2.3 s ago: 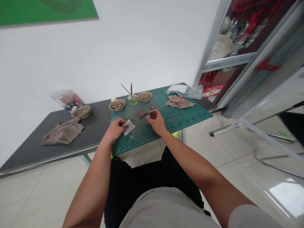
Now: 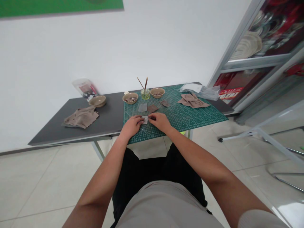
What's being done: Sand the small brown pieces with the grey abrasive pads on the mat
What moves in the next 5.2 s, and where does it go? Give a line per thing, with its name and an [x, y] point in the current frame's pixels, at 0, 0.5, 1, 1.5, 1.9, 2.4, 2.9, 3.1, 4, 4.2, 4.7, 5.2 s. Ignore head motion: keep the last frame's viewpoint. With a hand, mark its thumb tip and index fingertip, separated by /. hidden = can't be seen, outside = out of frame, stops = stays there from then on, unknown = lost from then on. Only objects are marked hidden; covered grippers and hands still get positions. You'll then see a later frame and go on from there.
grey abrasive pad: [144, 120] [142, 121] [142, 121] [142, 120] [142, 121] [143, 121] [143, 120] [143, 121] [142, 121] [143, 119] [141, 119] [142, 113]
small brown piece: [149, 118] [145, 118] [143, 118] [143, 119] [144, 120] [145, 121] [145, 122] hidden hidden hidden hidden hidden
left hand: [142, 121]/[145, 119] [141, 121]/[145, 119] [141, 121]/[145, 119] [140, 120]/[144, 118] [140, 121]/[144, 118] [140, 121]/[144, 118] [140, 120]/[144, 118] [140, 121]/[143, 116] [139, 121]/[143, 118] [139, 120]/[143, 118] [136, 118]/[136, 119] [133, 118]/[132, 118]
right hand: [148, 119]/[147, 118] [144, 121]/[144, 123] [144, 121]/[143, 123] [144, 122]/[144, 122] [144, 122]/[144, 122] [145, 122]/[145, 123] [145, 123]/[144, 123] [145, 119]/[144, 119] [147, 121]/[146, 122] [144, 124]/[143, 124] [141, 122]/[141, 114] [144, 117]/[144, 112]

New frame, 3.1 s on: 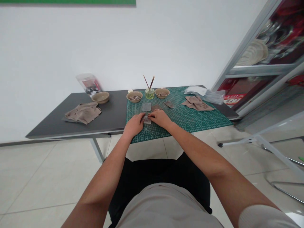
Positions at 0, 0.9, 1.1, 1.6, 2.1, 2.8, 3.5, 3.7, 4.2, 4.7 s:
grey abrasive pad: [147, 120] [147, 120] [148, 118] [147, 118] [148, 112] [156, 112] [151, 112] [150, 114] stops
left hand: [144, 120]/[147, 115] [142, 120]/[147, 118] [143, 119]/[146, 118] [140, 117]/[140, 118] [137, 117]/[136, 117] [139, 118]/[138, 118] [146, 113]/[144, 113] [146, 115]/[144, 114] [145, 117]/[144, 117] [145, 117]/[145, 117]
right hand: [149, 118]/[147, 118] [151, 121]/[150, 122] [147, 123]/[146, 124] [144, 121]/[145, 113] [148, 116]/[148, 112] [156, 113]/[155, 112] [149, 109]/[150, 110] [146, 112]/[150, 107] [145, 113]/[149, 111] [146, 112]/[148, 113]

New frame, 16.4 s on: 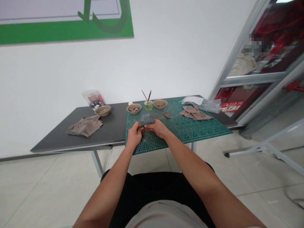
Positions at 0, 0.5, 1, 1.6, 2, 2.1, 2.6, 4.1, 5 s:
grey abrasive pad: [149, 121] [150, 122] [147, 125] [145, 128] [145, 129] [145, 131] [148, 129] [145, 132] [143, 132]
small brown piece: hidden hidden hidden [139, 123] [143, 123] [144, 124] [149, 126] [147, 129] [146, 131]
left hand: [142, 128]/[142, 130] [142, 129]/[142, 131] [138, 124]/[136, 126] [140, 124]/[137, 122] [141, 125]/[143, 122] [143, 126]/[145, 123] [146, 129]/[146, 128] [143, 133]/[147, 129] [137, 134]/[142, 127]
right hand: [144, 127]/[144, 124] [145, 126]/[146, 124] [150, 126]/[147, 122] [148, 131]/[146, 128] [147, 131]/[144, 124] [146, 128]/[144, 125] [149, 127]/[149, 125] [148, 131]/[148, 132] [144, 133]/[144, 134]

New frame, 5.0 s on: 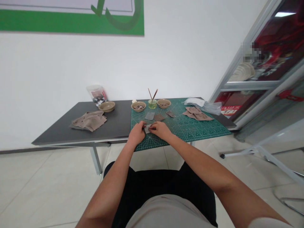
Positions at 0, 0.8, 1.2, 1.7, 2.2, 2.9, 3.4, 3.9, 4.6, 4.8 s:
small brown piece: [150, 128] [152, 128] [151, 127] [152, 125] [152, 124] [145, 128] [149, 128] [157, 123] stops
left hand: [141, 130]/[147, 124] [149, 130]/[148, 127] [149, 130]/[148, 129] [148, 130]/[148, 128] [147, 130]/[148, 129] [141, 130]/[144, 127] [143, 129]/[146, 127] [147, 129]/[146, 121] [144, 129]/[144, 121] [143, 127]/[144, 125]
right hand: [148, 130]/[147, 130] [151, 129]/[150, 130] [150, 128]/[150, 129] [151, 125]/[150, 126] [151, 125]/[151, 126] [145, 130]/[144, 130] [147, 129]/[148, 130] [158, 124]/[157, 121] stops

